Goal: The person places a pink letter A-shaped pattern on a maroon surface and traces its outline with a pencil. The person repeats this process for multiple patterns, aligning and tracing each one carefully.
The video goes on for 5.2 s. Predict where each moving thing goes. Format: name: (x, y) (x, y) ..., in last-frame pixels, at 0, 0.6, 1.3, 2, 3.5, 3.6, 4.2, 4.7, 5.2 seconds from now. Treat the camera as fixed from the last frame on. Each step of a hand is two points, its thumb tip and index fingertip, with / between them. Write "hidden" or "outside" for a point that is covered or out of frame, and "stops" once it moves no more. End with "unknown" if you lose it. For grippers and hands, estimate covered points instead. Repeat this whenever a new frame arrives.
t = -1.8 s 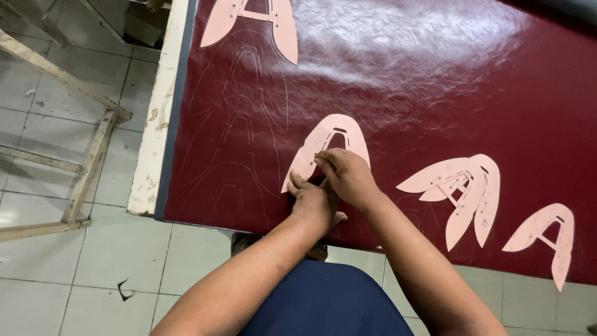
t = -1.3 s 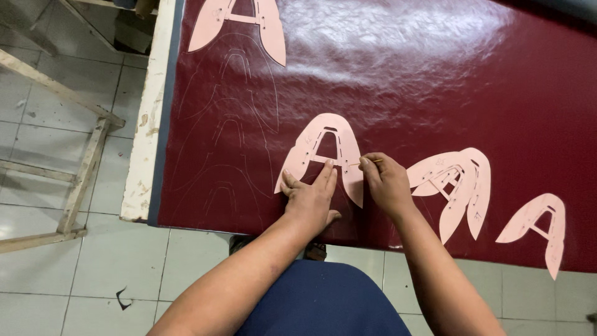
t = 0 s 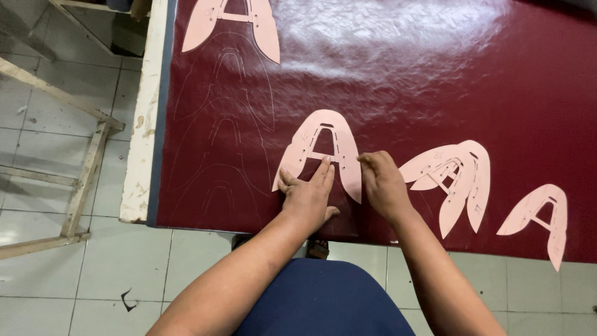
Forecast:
pink A-shaped pattern: (321, 156) (322, 157) (319, 156) (321, 157) (471, 135) (474, 136) (346, 116) (339, 97) (326, 89)
thin yellow pencil: (360, 159) (336, 164) (307, 169) (280, 187) (526, 159) (533, 160) (413, 150) (376, 131) (370, 118)
left hand: (336, 214)/(330, 165) (285, 179)/(302, 153) (284, 177)/(302, 154) (284, 178)/(300, 154) (274, 184)/(267, 160) (275, 184)/(268, 160) (274, 181)/(268, 157) (278, 144)/(272, 120) (277, 125)/(280, 114)
right hand: (361, 166)/(358, 157) (348, 183)/(350, 162) (313, 169)/(314, 168) (283, 196)/(281, 189) (504, 160)/(498, 157) (514, 159)/(506, 154) (392, 152)/(418, 138) (361, 141)/(376, 124) (357, 129)/(366, 110)

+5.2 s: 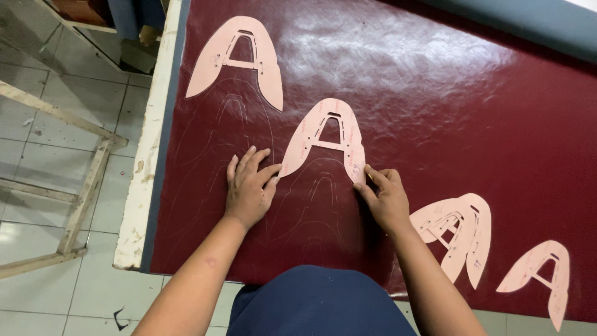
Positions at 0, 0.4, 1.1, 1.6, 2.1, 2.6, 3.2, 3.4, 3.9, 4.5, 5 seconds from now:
left hand: (276, 180)/(280, 168) (279, 182)/(281, 171) (271, 179)/(284, 169) (270, 176)/(283, 166) (282, 180)/(285, 168) (286, 181)/(287, 168) (285, 181)/(288, 167) (285, 180)/(287, 166) (285, 180)/(288, 167) (284, 178)/(287, 164) (280, 168)/(282, 149)
right hand: (357, 185)/(367, 165) (364, 185)/(370, 165) (361, 184)/(367, 165) (361, 184)/(367, 165) (362, 184)/(367, 165) (367, 181)/(368, 163) stops

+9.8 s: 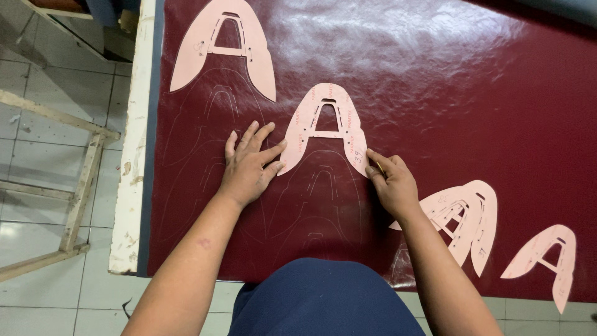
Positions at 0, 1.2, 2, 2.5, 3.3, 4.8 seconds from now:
pink A-shaped pattern: (227, 51) (227, 51) (227, 51) (227, 51) (227, 51) (198, 86)
thin yellow pencil: (380, 166) (380, 167) (371, 162) (351, 130) hidden (248, 92)
left hand: (283, 166)/(287, 145) (284, 165)/(286, 145) (343, 185)/(346, 154) (350, 191)/(353, 156) (342, 181)/(344, 156) (345, 181)/(337, 146)
right hand: (368, 169)/(369, 151) (368, 169)/(369, 151) (366, 168)/(367, 152) (348, 137)/(346, 130) (285, 137)/(287, 139) (240, 92)/(247, 94)

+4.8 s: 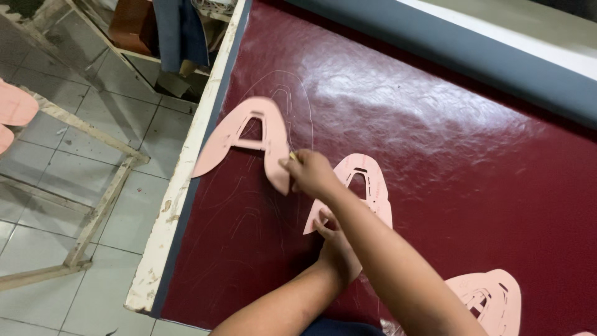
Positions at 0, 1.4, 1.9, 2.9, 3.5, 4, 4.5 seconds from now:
pink A-shaped pattern: (248, 144) (245, 155) (245, 155) (364, 137) stops
thin yellow pencil: (294, 157) (402, 238) (406, 210) (413, 156) (410, 158) (406, 161) (404, 163)
left hand: (370, 251)/(365, 215) (374, 262)/(377, 218) (373, 257)/(373, 220) (376, 260)/(376, 215) stops
right hand: (287, 157)/(292, 158) (384, 236)/(395, 229) (266, 194)/(292, 163) (396, 155)/(401, 152) (395, 158)/(401, 156) (392, 168)/(403, 154) (390, 171)/(401, 153)

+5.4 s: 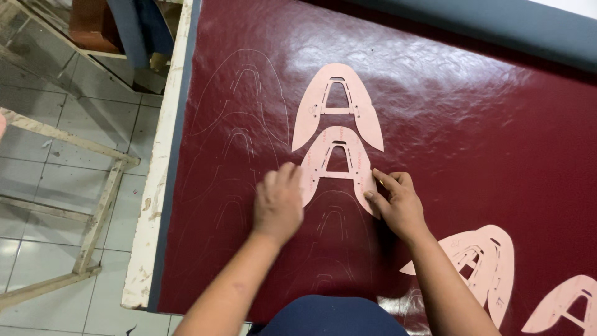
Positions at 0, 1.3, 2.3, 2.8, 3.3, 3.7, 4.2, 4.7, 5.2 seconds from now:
left hand: (303, 193)/(299, 171) (284, 193)/(297, 182) (293, 199)/(295, 181) stops

